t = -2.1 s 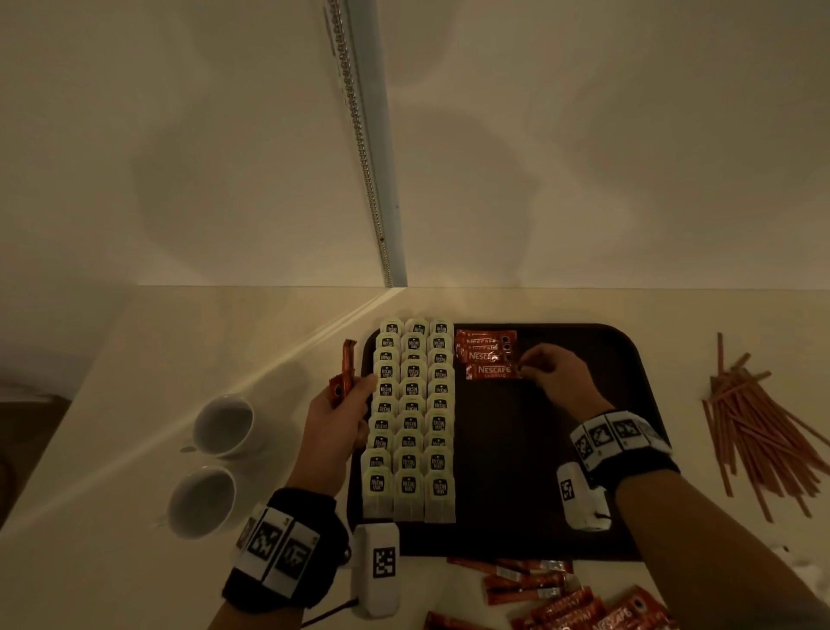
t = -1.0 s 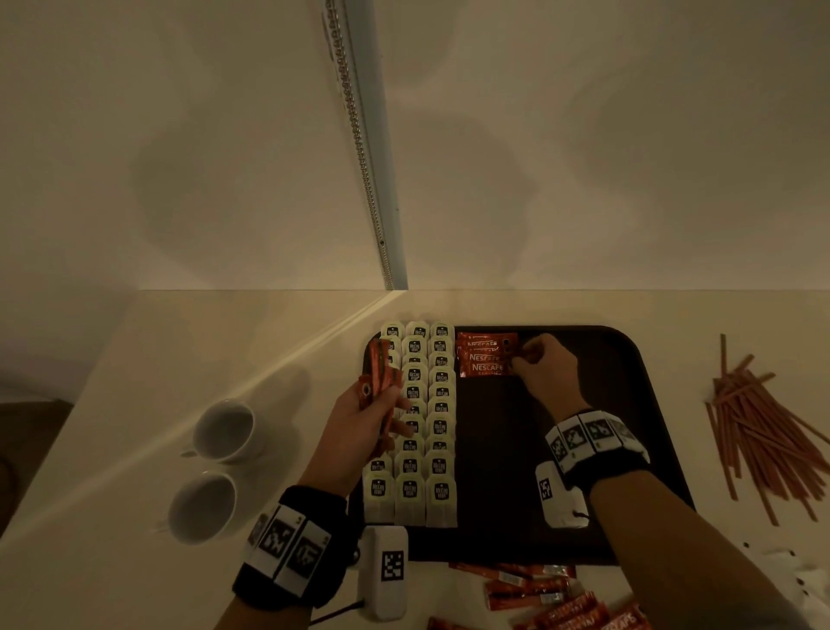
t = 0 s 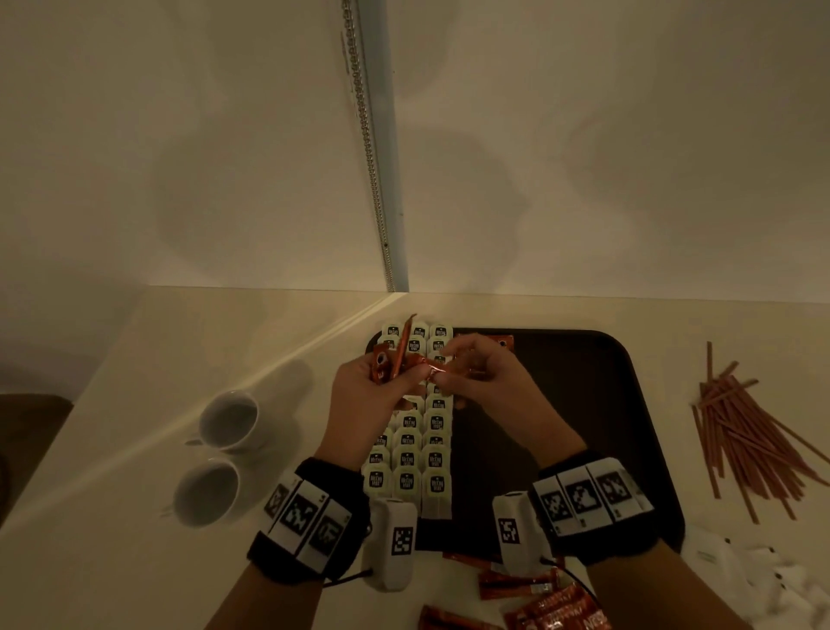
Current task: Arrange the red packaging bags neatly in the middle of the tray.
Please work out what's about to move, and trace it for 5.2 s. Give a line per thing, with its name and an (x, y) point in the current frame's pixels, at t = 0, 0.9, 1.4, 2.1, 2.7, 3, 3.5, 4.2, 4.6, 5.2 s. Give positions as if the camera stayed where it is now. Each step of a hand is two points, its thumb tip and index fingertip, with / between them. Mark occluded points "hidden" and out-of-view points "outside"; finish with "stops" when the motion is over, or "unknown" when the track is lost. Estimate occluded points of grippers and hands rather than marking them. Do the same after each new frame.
red Nescafe sachet: (425, 369) (434, 375) (491, 373) (483, 375) hidden hidden hidden hidden (483, 375) (483, 375)
red Nescafe sachet: hidden hidden hidden hidden (425, 382) (428, 378) (419, 381) (419, 386) (478, 363) (484, 382)
red Nescafe sachet: (392, 356) (387, 360) (364, 364) (371, 382) hidden hidden hidden (360, 383) (334, 386) (336, 390)
left hand: (424, 365)/(423, 360) (415, 365)/(411, 366) (378, 375)/(383, 384) (380, 397)/(382, 390) (430, 392)/(434, 371) (422, 379)/(414, 365) (433, 378)/(425, 372) (401, 381)/(399, 387) (348, 368)/(374, 396) (347, 376)/(368, 406)
right hand: (439, 377)/(441, 357) (465, 379)/(452, 369) (523, 374)/(521, 367) (511, 373)/(514, 364) (457, 349)/(446, 353) (459, 381)/(452, 359) (438, 391)/(429, 379) (453, 387)/(442, 375) (510, 365)/(506, 356) (513, 383)/(512, 375)

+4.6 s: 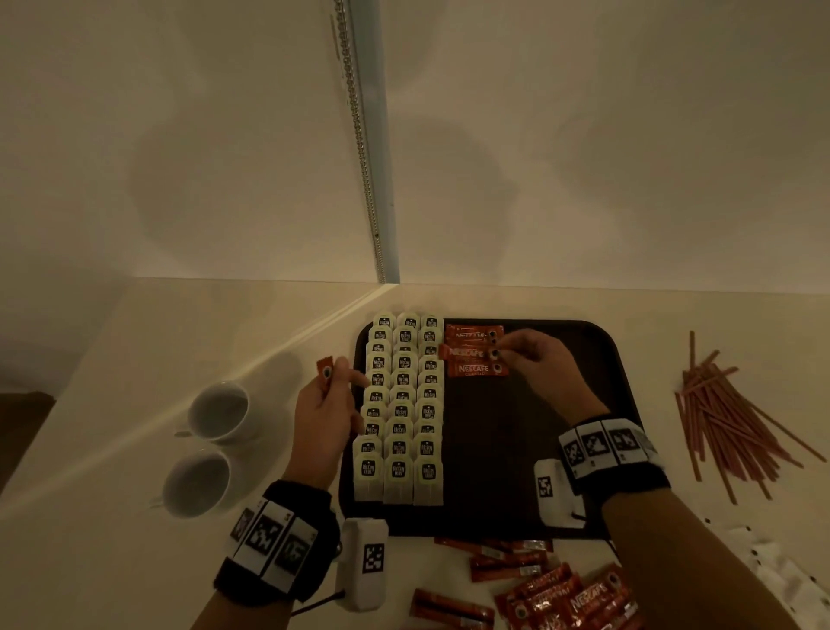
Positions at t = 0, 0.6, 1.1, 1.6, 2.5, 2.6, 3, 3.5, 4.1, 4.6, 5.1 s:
red Nescafe sachet: (469, 352) (475, 372) (473, 372) (471, 375) (471, 375) (471, 375) (471, 375) (471, 375) hidden hidden hidden
red Nescafe sachet: (326, 374) (328, 379) (373, 385) (408, 377) (423, 366) (424, 365) (437, 363) (477, 386) stops
bunch of red Nescafe sachets: (565, 598) (565, 598) (565, 598) (565, 598) (565, 598) (565, 598) (565, 598) (565, 598) (565, 598) (565, 598) outside
left hand: (339, 357)/(366, 384) (339, 365)/(360, 394) (371, 397)/(376, 393) (400, 386)/(404, 363) (413, 364)/(413, 348) (410, 365)/(411, 349) (416, 380)/(412, 358) (324, 477)/(336, 470) (292, 510)/(307, 501) (256, 569)/(275, 564) outside
right hand: (501, 354)/(497, 345) (503, 372)/(502, 364) (499, 372)/(505, 366) (473, 351)/(472, 345) (445, 356)/(440, 346) (446, 359)/(441, 347) (471, 359)/(464, 352) (500, 385)/(499, 377) (497, 379)/(499, 369) (493, 467)/(490, 440) outside/(539, 572)

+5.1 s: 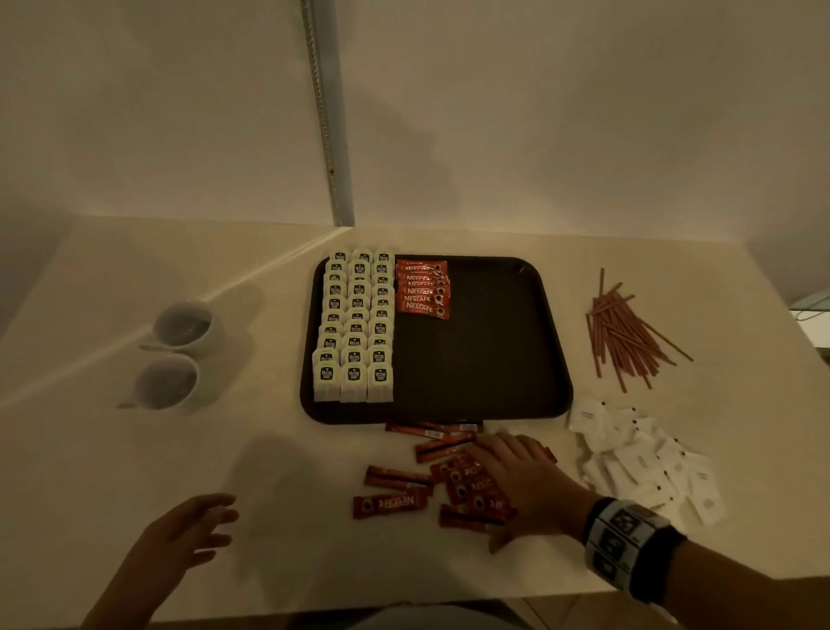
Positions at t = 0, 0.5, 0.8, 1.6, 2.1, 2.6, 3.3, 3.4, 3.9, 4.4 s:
bunch of red Nescafe sachets: (480, 486) (469, 463) (446, 448) (431, 287) (395, 270) (387, 271) (372, 292) (372, 291) (373, 243) (356, 249)
red Nescafe sachet: hidden hidden hidden hidden hidden hidden (451, 254) (444, 253) (404, 249) (398, 257)
left hand: (217, 512)/(234, 508) (212, 511)/(230, 506) (236, 470)/(251, 466) (443, 344)/(450, 331) (400, 277)/(410, 271) (384, 261)/(405, 261) (392, 265)/(394, 267) (401, 265)/(402, 267) (390, 240)/(383, 241) (381, 248)/(376, 248)
right hand: (484, 545)/(469, 444) (457, 476)/(445, 450) (447, 458)/(434, 440) (421, 282)/(408, 265) (398, 263)/(383, 261) (387, 272)/(397, 249) (456, 224)/(421, 241) (456, 219)/(417, 223) (416, 258)/(414, 247) (411, 256)/(410, 249)

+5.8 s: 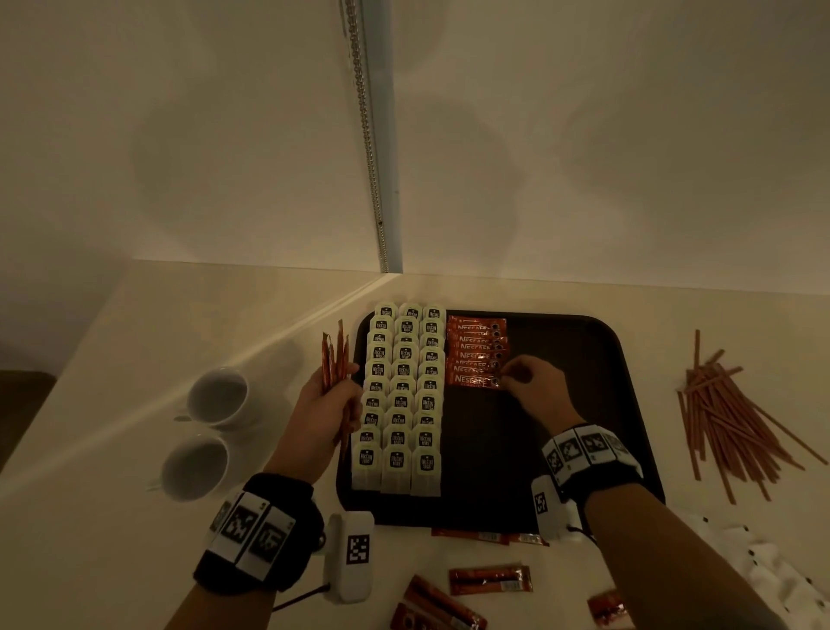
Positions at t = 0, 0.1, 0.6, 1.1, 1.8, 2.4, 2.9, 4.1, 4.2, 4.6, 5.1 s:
bunch of red Nescafe sachets: (338, 370) (342, 375) (381, 356) (372, 329) (371, 328) (360, 331) (338, 344) (362, 348) (365, 348) (390, 330) (398, 342)
red Nescafe sachet: hidden hidden (399, 389) (416, 356) (421, 360) (432, 347) (479, 398) (476, 392) stops
red Nescafe sachet: hidden hidden hidden hidden hidden hidden hidden (382, 346) (401, 347) (424, 367) (439, 356)
left hand: (358, 387)/(364, 376) (358, 384)/(365, 375) (408, 363)/(415, 365) (398, 343)/(396, 342) (401, 347)/(399, 341) (383, 339)/(394, 345) (358, 354)/(368, 344) (377, 362)/(385, 355) (386, 362)/(391, 356) (412, 343)/(414, 344) (427, 364)/(420, 345)
right hand: (502, 378)/(502, 370) (504, 378)/(503, 370) (428, 360)/(425, 351) (429, 363)/(421, 336) (437, 361)/(423, 347) (477, 344)/(468, 335) (512, 397)/(508, 392) (510, 388)/(514, 379) (512, 379)/(517, 373) (449, 357)/(445, 351) (429, 371)/(427, 357)

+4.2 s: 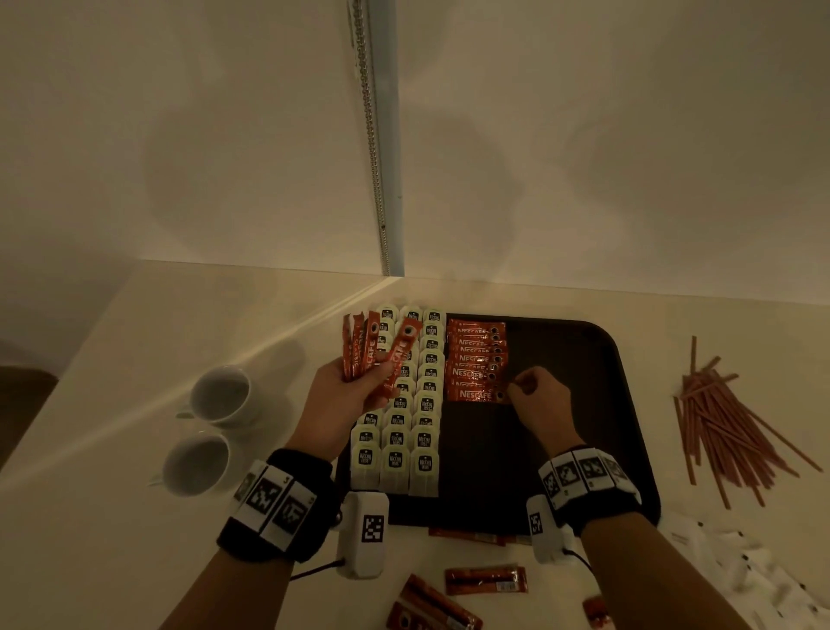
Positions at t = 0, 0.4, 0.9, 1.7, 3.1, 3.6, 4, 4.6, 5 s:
bunch of red Nescafe sachets: (366, 348) (390, 331) (398, 343) (379, 333) (339, 353) (405, 351) (401, 334) (380, 341) (349, 370)
red Nescafe sachet: (401, 348) (423, 368) (438, 357) (433, 351) (477, 404) (480, 416) stops
red Nescafe sachet: hidden hidden hidden hidden (364, 351) (429, 381) (429, 386) (432, 378) (493, 416)
left hand: (386, 363)/(390, 357) (412, 344)/(414, 345) (426, 364)/(419, 346) (401, 350)/(399, 338) (361, 366)/(369, 358) (425, 379)/(421, 367) (426, 360)/(420, 347) (405, 360)/(406, 355) (367, 383)/(373, 383)
right hand: (510, 382)/(515, 377) (448, 358)/(443, 353) (428, 372)/(426, 358) (470, 345)/(456, 337) (511, 400)/(511, 393) (444, 368)/(439, 347) (441, 374)/(435, 362) (467, 366)/(450, 358) (524, 416)/(515, 410)

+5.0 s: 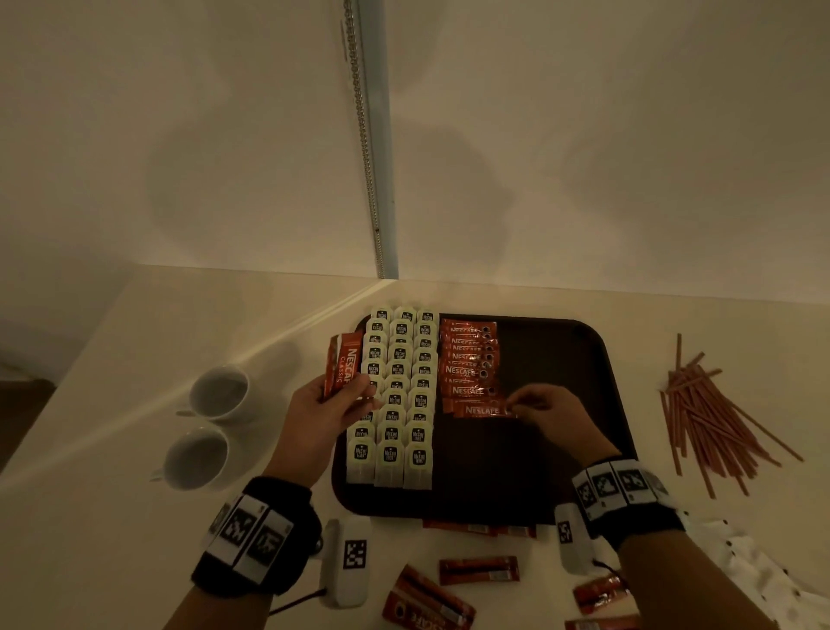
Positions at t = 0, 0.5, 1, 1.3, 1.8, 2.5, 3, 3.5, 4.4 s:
bunch of red Nescafe sachets: (344, 364) (335, 370) (357, 366) (371, 367) (388, 351) (350, 353) (353, 358) (358, 336) (350, 362)
red Nescafe sachet: (484, 409) (467, 404) (468, 407) (469, 408) (462, 424) (462, 424) (462, 424) (462, 424) hidden
red Nescafe sachet: hidden hidden hidden (385, 361) (421, 361) (423, 372) (429, 357) (418, 355) (474, 401)
left hand: (362, 376)/(367, 377) (353, 382)/(360, 384) (356, 383)/(375, 379) (374, 384)/(380, 375) (408, 372)/(407, 360) (397, 368)/(374, 379) (401, 370)/(408, 346) (399, 355)/(398, 337) (349, 375)/(366, 388)
right hand: (514, 410)/(505, 404) (495, 404)/(493, 394) (495, 403)/(500, 394) (497, 400)/(506, 390) (430, 372)/(428, 360) (416, 368)/(413, 355) (429, 340)/(431, 329) (448, 348)/(442, 336) (510, 401)/(505, 395)

